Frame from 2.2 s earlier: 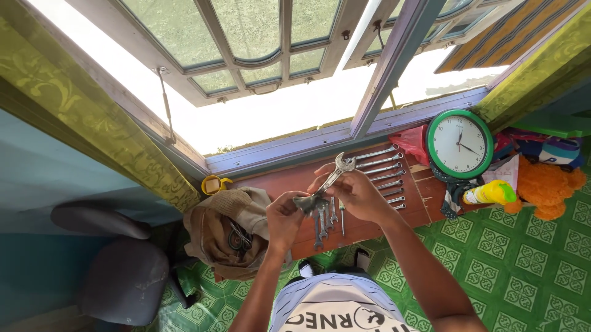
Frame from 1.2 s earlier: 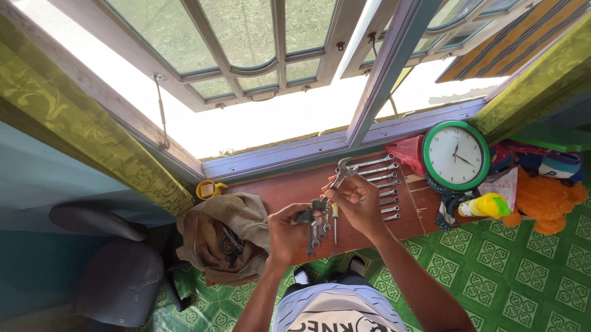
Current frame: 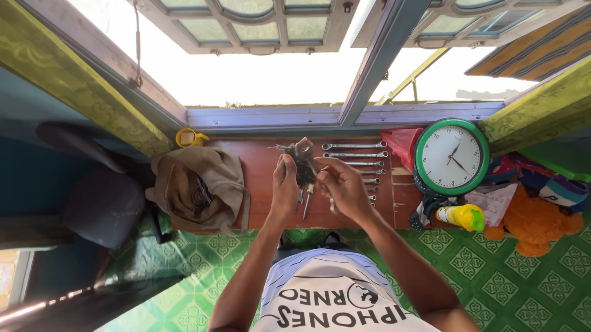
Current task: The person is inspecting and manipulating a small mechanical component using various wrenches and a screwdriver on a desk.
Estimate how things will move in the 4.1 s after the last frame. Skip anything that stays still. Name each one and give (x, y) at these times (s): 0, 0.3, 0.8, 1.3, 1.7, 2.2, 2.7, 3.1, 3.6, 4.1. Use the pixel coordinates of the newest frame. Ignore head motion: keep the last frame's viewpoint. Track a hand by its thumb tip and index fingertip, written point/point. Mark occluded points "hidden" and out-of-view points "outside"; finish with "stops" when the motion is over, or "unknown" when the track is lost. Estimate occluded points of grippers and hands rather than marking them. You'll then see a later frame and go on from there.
large silver open-end wrench: (317, 175) (319, 178) (320, 181) (320, 183) (304, 176) (293, 177) (287, 172) (285, 179) (298, 183) (315, 177)
small dark green rag: (302, 166) (310, 163) (307, 170) (307, 167) (291, 155) (287, 153) (291, 163) (286, 174) (297, 168) (302, 152)
left hand: (286, 155)/(303, 142) (289, 163)/(301, 148) (301, 187)/(300, 163) (313, 180)/(310, 165) (293, 165)/(290, 153) (286, 167)/(285, 155) (285, 173)/(287, 164) (279, 175)/(279, 168) (291, 172)/(294, 167) (296, 152)/(298, 149)
right hand: (319, 175)/(314, 161) (317, 178)/(322, 157) (319, 183)/(320, 166) (318, 186)/(317, 167) (310, 185)/(306, 193) (296, 185)/(295, 186) (290, 185)/(285, 186) (281, 195)/(277, 199) (301, 188)/(299, 209) (333, 190)/(336, 213)

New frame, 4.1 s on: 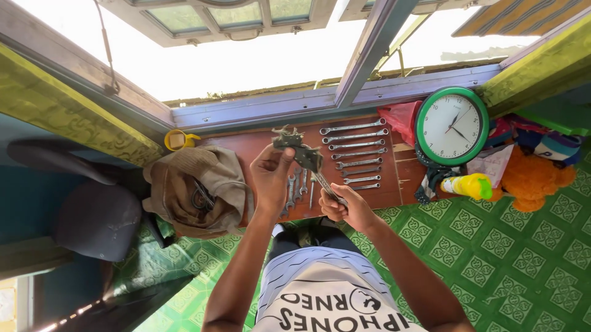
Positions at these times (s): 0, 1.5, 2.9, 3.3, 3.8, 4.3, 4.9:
large silver open-end wrench: (314, 172) (336, 169) (351, 173) (373, 166) (337, 183) (336, 184) (333, 171)
small dark green rag: (298, 149) (338, 199) (342, 211) (331, 185) (335, 181) (336, 180) (334, 165)
left hand: (292, 150)/(294, 146) (338, 186)/(338, 184) (344, 196)/(341, 207) (324, 195)/(328, 184) (329, 194)/(324, 169) (326, 177)/(322, 167) (325, 165)/(323, 154)
right hand: (334, 184)/(340, 206) (365, 180)/(346, 158) (347, 191)/(339, 170) (375, 173)/(363, 163) (341, 187)/(339, 185) (336, 191)/(332, 186) (327, 182)/(323, 185)

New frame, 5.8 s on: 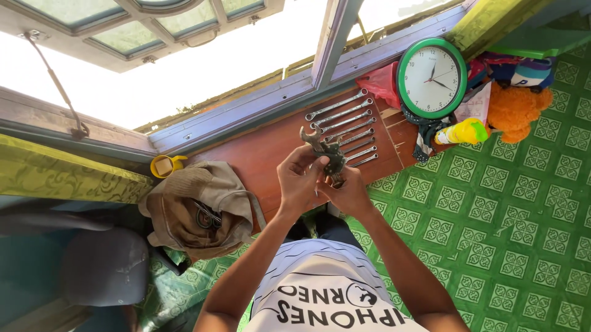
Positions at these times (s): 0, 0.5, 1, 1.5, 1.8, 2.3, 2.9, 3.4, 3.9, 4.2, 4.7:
large silver open-end wrench: (326, 161) (317, 174) (310, 181) (322, 172) (349, 155) (359, 146) (359, 143) (355, 142) (336, 148) (314, 146) (320, 159)
small dark green rag: (331, 157) (318, 158) (304, 163) (318, 148) (346, 145) (356, 126) (363, 127) (363, 130) (351, 149) (325, 166) (309, 190)
left hand: (325, 159)/(321, 147) (308, 161)/(308, 153) (300, 167)/(293, 160) (312, 151)/(306, 141) (342, 153)/(339, 142) (354, 131)/(351, 121) (364, 129)/(362, 121) (364, 138)/(359, 126) (342, 149)/(342, 138) (319, 157)/(321, 154) (310, 182)/(312, 179)
right hand: (316, 183)/(324, 181) (307, 185)/(305, 187) (304, 192)/(301, 195) (326, 179)/(314, 186) (353, 164)/(343, 180) (359, 158)/(351, 165) (363, 164)/(353, 153) (358, 162)/(355, 156) (350, 166)/(348, 181) (345, 155)/(331, 149) (323, 152)/(317, 148)

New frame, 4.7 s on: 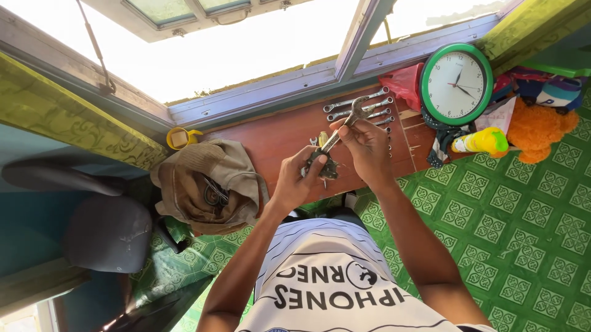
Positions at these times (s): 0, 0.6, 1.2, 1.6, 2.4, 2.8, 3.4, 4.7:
large silver open-end wrench: (336, 137) (329, 145) (365, 128) (397, 124) (405, 114) (398, 116) (409, 113) (383, 131)
small dark green rag: (322, 166) (313, 171) (332, 167) (368, 136) (388, 139) (385, 146) (379, 137) (380, 125)
left hand: (324, 157)/(326, 156) (307, 158)/(303, 169) (330, 158)/(322, 168) (368, 138)/(372, 130) (397, 144)/(387, 133) (394, 143)/(386, 148) (386, 144)/(378, 132) (374, 132)/(373, 130)
right hand: (340, 130)/(335, 126) (320, 153)/(319, 145) (356, 137)/(363, 112) (386, 137)/(389, 110) (399, 126)/(402, 108) (392, 132)/(391, 122) (411, 118)/(399, 122) (385, 142)/(383, 120)

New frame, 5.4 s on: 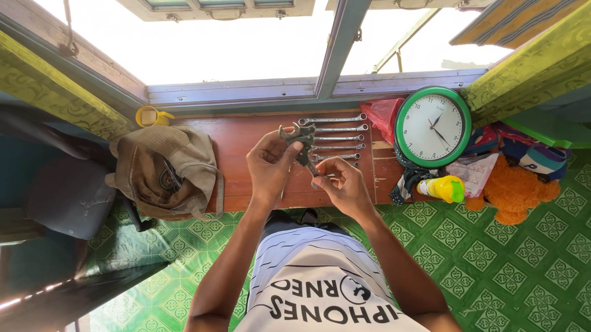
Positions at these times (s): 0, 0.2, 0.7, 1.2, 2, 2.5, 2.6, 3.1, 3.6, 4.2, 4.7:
large silver open-end wrench: (307, 161) (307, 162) (293, 155) (272, 150) (253, 156) (254, 166) (252, 167) (260, 162) (258, 158) (266, 152) (272, 140)
small dark green rag: (301, 144) (301, 141) (282, 127) (266, 124) (249, 144) (249, 148) (248, 151) (253, 152) (250, 140) (258, 133) (275, 150)
left hand: (299, 144)/(293, 128) (298, 143)/(292, 126) (280, 132)/(271, 115) (264, 130)/(258, 112) (243, 151)/(240, 134) (244, 153)/(242, 135) (244, 154)/(242, 133) (247, 154)/(250, 142) (246, 142)/(244, 126) (252, 129)/(249, 114) (270, 146)/(272, 135)
right hand: (315, 180)/(319, 171) (311, 180)/(312, 174) (300, 179)/(299, 175) (270, 169)/(263, 172) (255, 175)/(247, 174) (257, 179)/(257, 173) (254, 184)/(250, 179) (262, 184)/(257, 184) (259, 178)/(254, 175) (271, 171)/(264, 171) (275, 172)/(274, 164)

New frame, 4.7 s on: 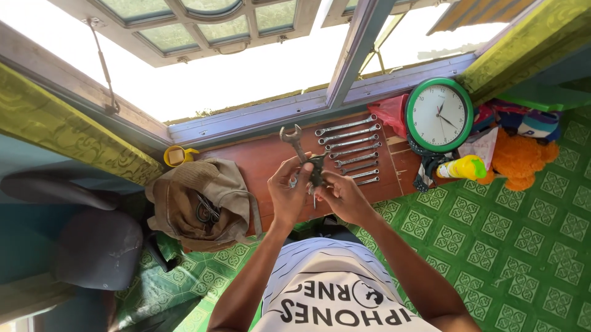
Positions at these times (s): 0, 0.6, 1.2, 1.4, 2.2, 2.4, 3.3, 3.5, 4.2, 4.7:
large silver open-end wrench: (305, 160) (331, 169) (340, 164) (347, 162) (414, 143) (399, 150) (392, 167) (391, 171) (378, 167) (367, 178)
small dark green rag: (315, 169) (320, 191) (326, 190) (335, 187) (374, 175) (387, 177) (388, 158) (389, 157) (376, 154) (357, 136)
left hand: (309, 166)/(309, 155) (326, 186)/(325, 183) (329, 183)/(324, 189) (337, 181)/(332, 189) (373, 174)/(373, 172) (389, 179)/(388, 170) (386, 166)/(384, 145) (384, 159)/(382, 139) (373, 157)/(374, 151) (354, 137)/(347, 125)
right hand: (314, 190)/(310, 182) (341, 162)/(342, 153) (344, 162)/(342, 155) (348, 161)/(345, 156) (407, 146)/(404, 137) (393, 157)/(392, 145) (395, 171)/(385, 169) (392, 175)/(382, 173) (384, 177)/(373, 175) (376, 187)/(366, 187)

